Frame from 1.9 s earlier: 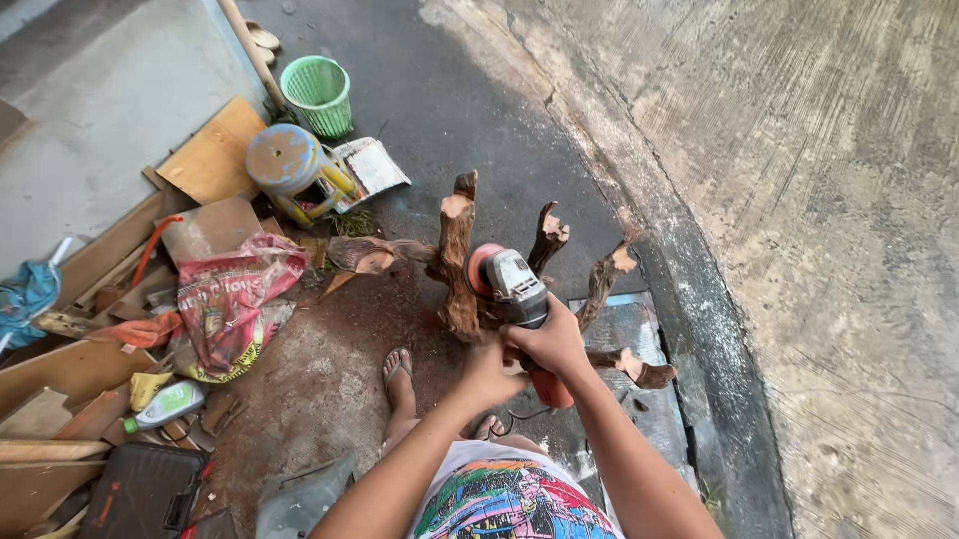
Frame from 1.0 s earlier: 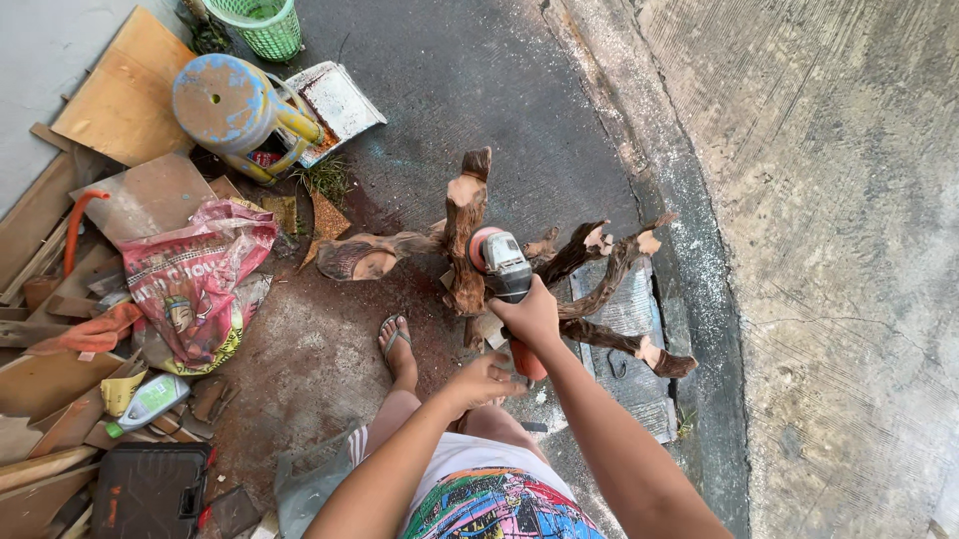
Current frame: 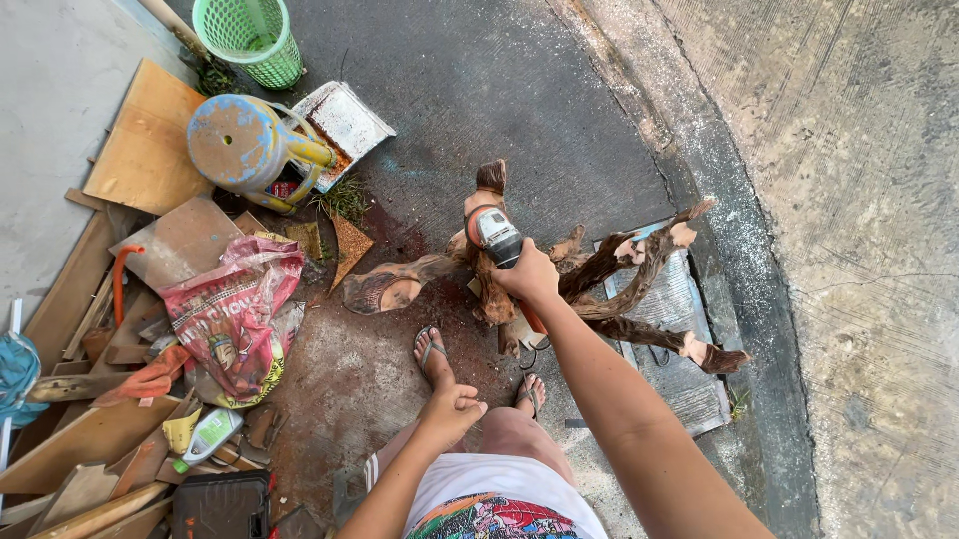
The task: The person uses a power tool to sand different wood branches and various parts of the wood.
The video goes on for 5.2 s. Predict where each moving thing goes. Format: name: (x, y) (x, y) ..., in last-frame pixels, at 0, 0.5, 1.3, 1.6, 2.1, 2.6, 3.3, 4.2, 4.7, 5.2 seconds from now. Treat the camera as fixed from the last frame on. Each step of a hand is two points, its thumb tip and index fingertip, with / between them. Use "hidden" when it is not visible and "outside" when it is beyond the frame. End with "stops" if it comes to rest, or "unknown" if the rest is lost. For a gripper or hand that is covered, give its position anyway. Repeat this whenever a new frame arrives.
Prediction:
orange and silver angle grinder: (505, 249) (504, 239) (504, 234) (498, 237) (522, 238) (517, 246) (511, 235) (458, 347) (422, 339) (411, 325)
left hand: (488, 412)/(478, 400) (467, 416)/(461, 405) (465, 416)/(459, 406) (462, 415)/(455, 406) (464, 422)/(458, 414) (469, 422)/(463, 412) (454, 416)/(448, 406) (488, 374)/(464, 374) (450, 363)/(432, 370) (426, 348)/(416, 356)
right hand: (498, 282)/(521, 265) (495, 275)/(520, 259) (496, 270)/(519, 253) (493, 275)/(515, 256) (511, 271)/(536, 260) (508, 282)/(532, 266) (502, 272)/(526, 257) (457, 384)/(473, 372) (422, 373)/(434, 371) (409, 356)/(419, 353)

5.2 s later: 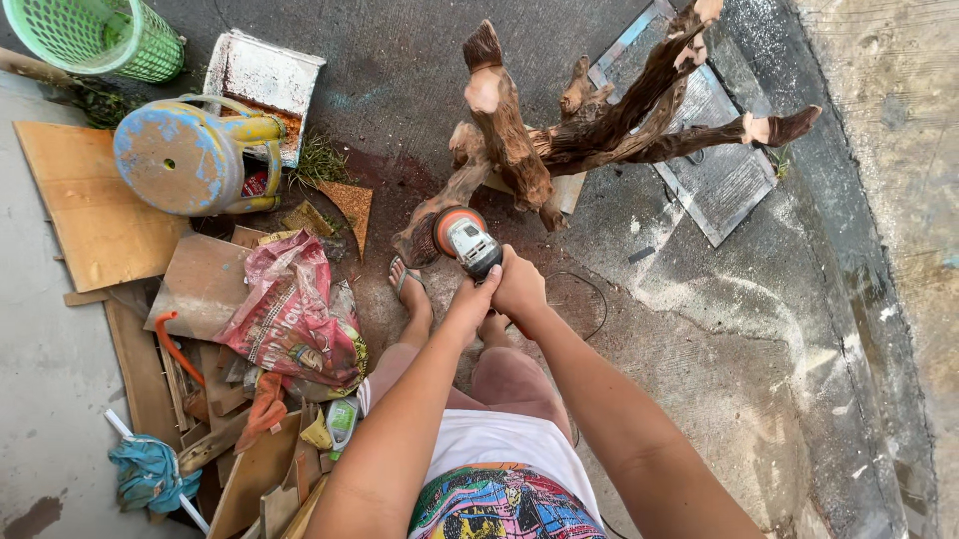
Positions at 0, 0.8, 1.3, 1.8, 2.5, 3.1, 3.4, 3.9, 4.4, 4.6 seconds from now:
left hand: (507, 267)/(494, 278) (505, 265)/(493, 272) (499, 264)/(486, 270) (502, 263)/(491, 270) (503, 263)/(493, 273) (518, 269)/(503, 276) (506, 267)/(491, 276) (503, 264)/(492, 275) (496, 269)/(488, 279) (458, 300)/(440, 286)

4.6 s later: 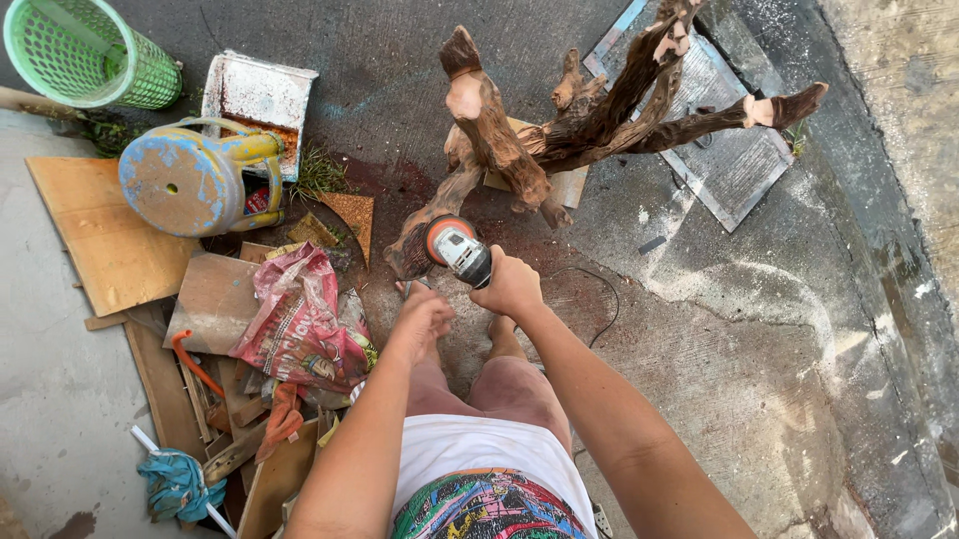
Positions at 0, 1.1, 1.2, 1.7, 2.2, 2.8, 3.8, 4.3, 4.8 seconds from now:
orange and silver angle grinder: (469, 260) (469, 260) (468, 260) (496, 265) (473, 261) (469, 258) (471, 258) (471, 257) (482, 261)
left hand: (454, 309)/(438, 295) (404, 276)/(388, 261) stops
right hand: (474, 300)/(495, 276) (470, 302)/(494, 275) (470, 302)/(494, 275) (494, 305)/(516, 282) (475, 302)/(495, 275) (472, 300)/(494, 273) (475, 300)/(496, 271) (474, 299)/(496, 271) (483, 306)/(505, 281)

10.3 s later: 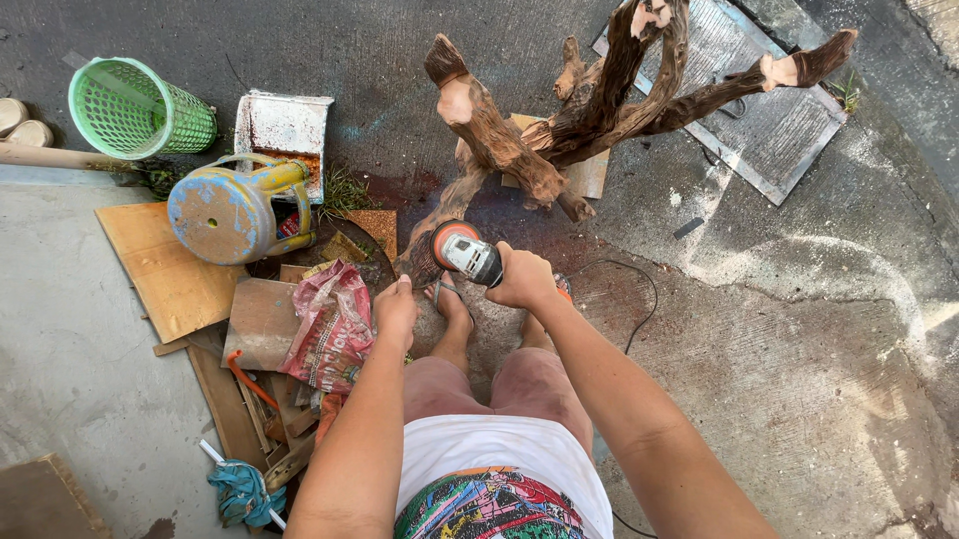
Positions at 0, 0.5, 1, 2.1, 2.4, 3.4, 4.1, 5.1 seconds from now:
orange and silver angle grinder: (478, 260) (483, 261) (526, 257) (478, 258) stops
left hand: (407, 280)/(414, 283) (409, 283)/(413, 286) (410, 283)/(412, 285) (407, 276)/(393, 263) stops
right hand: (487, 301)/(503, 271) (494, 306)/(511, 276) (525, 303)/(550, 277) (485, 302)/(504, 273) stops

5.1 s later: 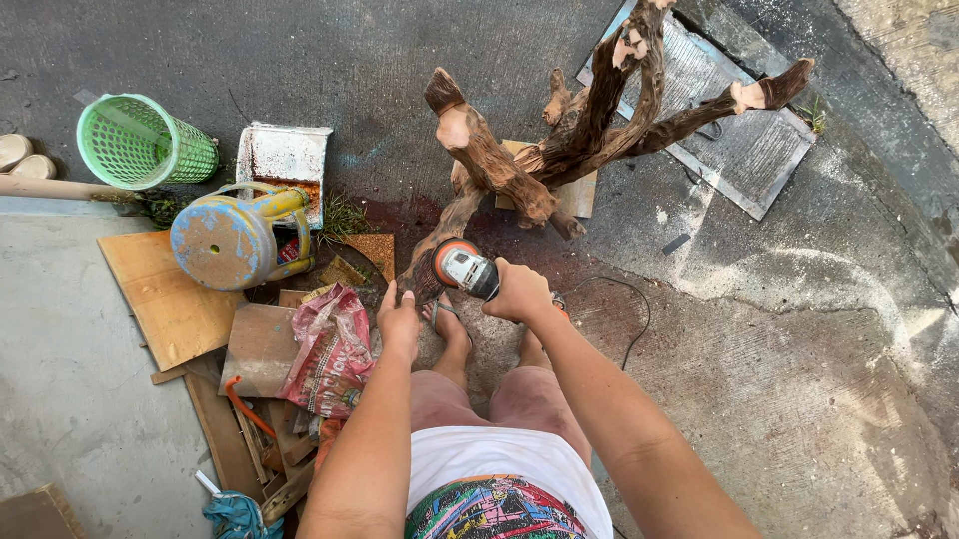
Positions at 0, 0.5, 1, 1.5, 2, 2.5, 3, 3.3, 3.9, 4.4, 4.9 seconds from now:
orange and silver angle grinder: (475, 275) (476, 274) (482, 279) (500, 281) (476, 276) (473, 275) (517, 274) (573, 277) (517, 277) (479, 267) (477, 265)
left hand: (409, 296)/(394, 286) (410, 297)/(395, 286) (409, 298)/(394, 288) (418, 301)/(399, 297) (419, 305)/(406, 297) (418, 304)/(405, 293) (419, 324)/(401, 318) (459, 356)/(445, 349) (461, 381)/(450, 375) (447, 402)/(438, 398) (446, 394)/(439, 388)
right hand: (481, 316)/(501, 288) (482, 316)/(501, 288) (485, 320)/(506, 293) (502, 323)/(523, 298) (489, 316)/(504, 290) (489, 313)/(501, 288) (528, 317)/(543, 293) (584, 317)/(596, 291) (538, 313)/(542, 281) (504, 302)/(508, 268) (499, 299)/(503, 265)

